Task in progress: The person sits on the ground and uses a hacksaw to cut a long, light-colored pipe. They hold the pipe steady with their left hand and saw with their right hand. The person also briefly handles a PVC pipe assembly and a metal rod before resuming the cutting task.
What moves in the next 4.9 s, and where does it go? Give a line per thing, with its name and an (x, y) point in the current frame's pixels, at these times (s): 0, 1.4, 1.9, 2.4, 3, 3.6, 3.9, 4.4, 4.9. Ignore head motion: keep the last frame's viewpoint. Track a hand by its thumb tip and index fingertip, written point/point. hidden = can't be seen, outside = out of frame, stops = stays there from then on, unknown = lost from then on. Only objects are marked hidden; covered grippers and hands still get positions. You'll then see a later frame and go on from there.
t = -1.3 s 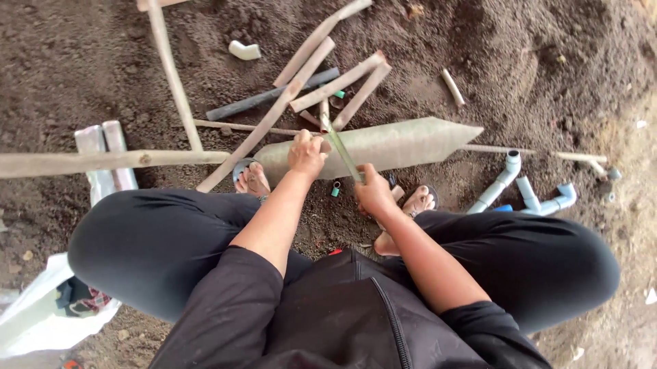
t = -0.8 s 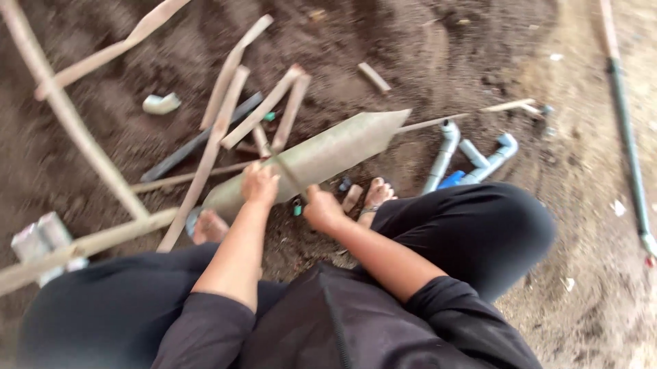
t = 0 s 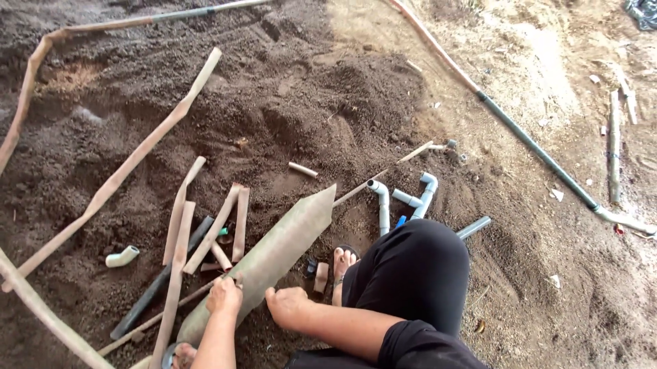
short brown pipe piece: (236, 284) (235, 275) (237, 277) (239, 281) (238, 283) (234, 275) (242, 269) (240, 273) (242, 277)
right hand: (279, 305)/(278, 299) (281, 308)/(283, 306) (280, 305)/(284, 302) (284, 311)/(287, 309) (289, 330)/(290, 300) (299, 287)/(300, 286) (290, 283)/(294, 282) (290, 288)/(289, 280) (287, 280)/(287, 276)

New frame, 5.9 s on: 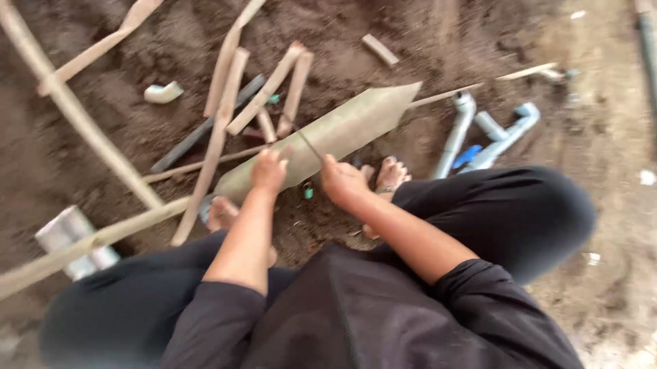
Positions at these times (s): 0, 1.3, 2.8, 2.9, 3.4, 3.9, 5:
thin hacksaw blade: (309, 145) (296, 166) (300, 166) (293, 157) (300, 155) (301, 161) (302, 161)
left hand: (286, 162)/(279, 157) (287, 161)/(282, 163) (284, 154)/(279, 154) (285, 152)/(280, 154) (291, 152)/(293, 152) (293, 161)/(290, 160) (285, 164)/(279, 161)
right hand: (335, 185)/(333, 180) (318, 186)/(318, 185) (337, 201)/(337, 199) (324, 187)/(324, 185) (326, 182)/(328, 178) (328, 191)/(328, 186) (326, 190)/(332, 190)

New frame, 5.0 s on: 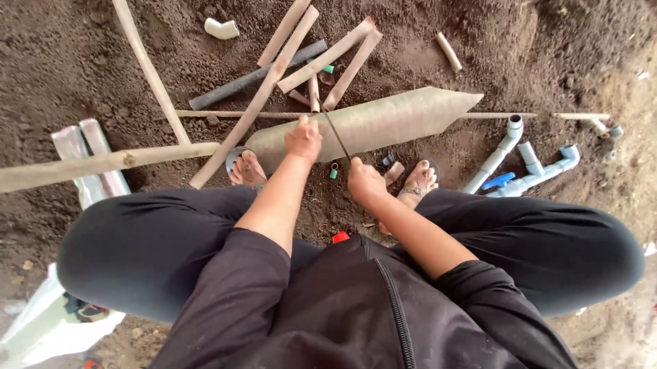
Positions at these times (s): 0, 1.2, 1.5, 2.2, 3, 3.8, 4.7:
right hand: (354, 171)/(358, 172) (357, 173)/(359, 175) (359, 173)/(360, 173) (363, 170)/(362, 174) (358, 172)/(358, 170) (350, 160)/(349, 152) (358, 170)/(358, 169)

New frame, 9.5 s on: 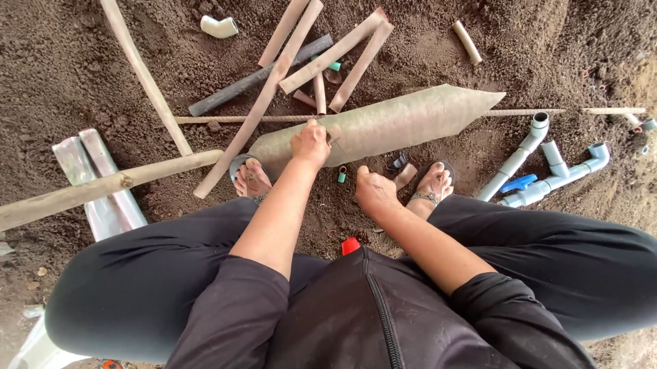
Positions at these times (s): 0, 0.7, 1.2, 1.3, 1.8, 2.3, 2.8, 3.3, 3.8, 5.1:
thin hacksaw blade: (343, 151) (337, 136) (332, 134) (339, 144) (345, 138) (344, 143) (340, 149) (342, 153) (342, 151) (333, 140)
right hand: (363, 182)/(365, 181) (353, 162)/(354, 160) (346, 163)/(350, 151) (353, 177)/(357, 170) (357, 167)/(362, 167) (362, 177)/(366, 178) (362, 181)/(363, 182) (364, 182)/(364, 183) (366, 182)/(364, 184) (347, 173)/(350, 171)

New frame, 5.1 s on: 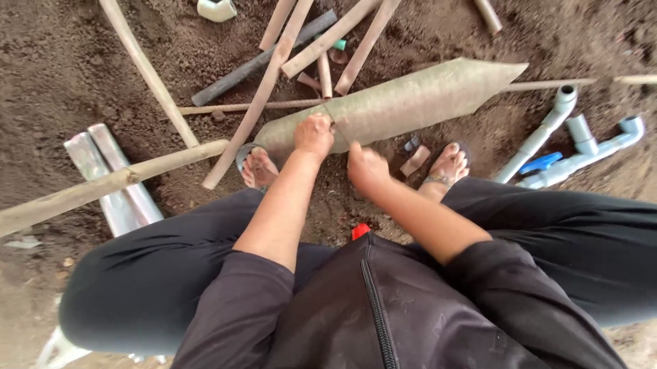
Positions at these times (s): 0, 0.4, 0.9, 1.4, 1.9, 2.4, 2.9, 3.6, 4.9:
thin hacksaw blade: (338, 125) (337, 124) (344, 130) (341, 130) (344, 133) (345, 140) (349, 148) (343, 133) (346, 141)
right hand: (353, 159)/(357, 157) (354, 152)/(357, 150) (365, 165)/(366, 164) (363, 167)/(364, 166) (363, 165)/(363, 162) (366, 172)/(367, 167) (369, 176)/(367, 165) (356, 162)/(363, 160) (369, 172)/(368, 171)

